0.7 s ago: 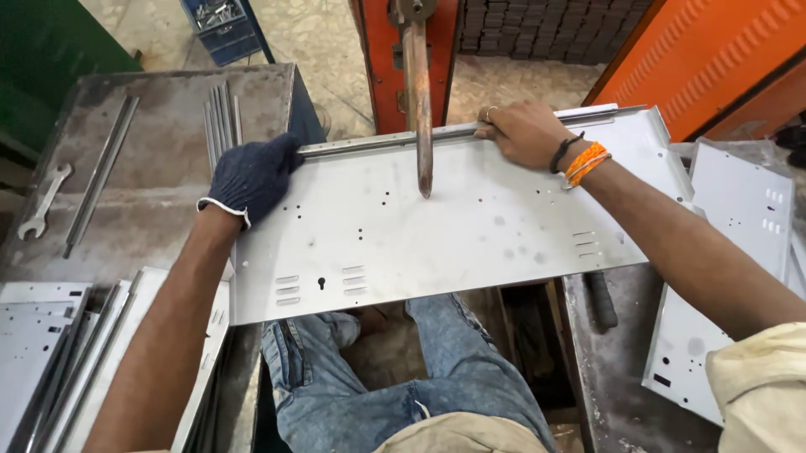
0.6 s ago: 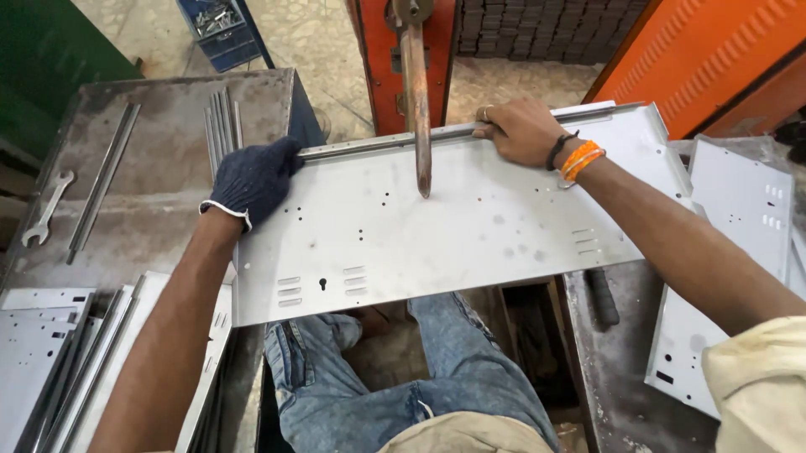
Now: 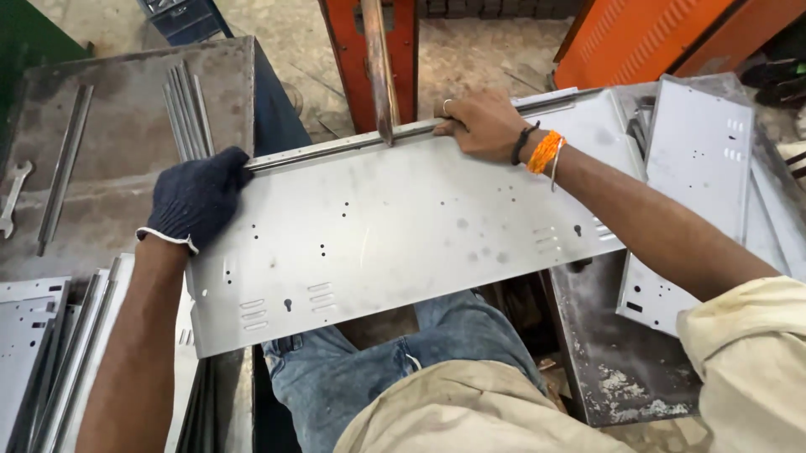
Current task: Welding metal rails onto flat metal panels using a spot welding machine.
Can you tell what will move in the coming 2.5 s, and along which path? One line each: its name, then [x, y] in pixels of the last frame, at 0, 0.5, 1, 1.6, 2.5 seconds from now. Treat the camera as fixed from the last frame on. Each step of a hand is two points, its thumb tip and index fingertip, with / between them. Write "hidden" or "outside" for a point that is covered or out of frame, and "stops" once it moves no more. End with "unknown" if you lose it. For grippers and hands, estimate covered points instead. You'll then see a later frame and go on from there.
flat metal panel with rail along its edge: [416, 224] [438, 220] [497, 216] [557, 190] [426, 230]
left hand: [246, 173]/[243, 164] [272, 167]/[270, 156] [329, 156]/[326, 151] [361, 111]/[354, 73] [275, 173]/[263, 158]
right hand: [441, 125]/[447, 123] [460, 132]/[481, 131] [507, 132]/[533, 129] [543, 109]/[593, 109] [466, 132]/[491, 122]

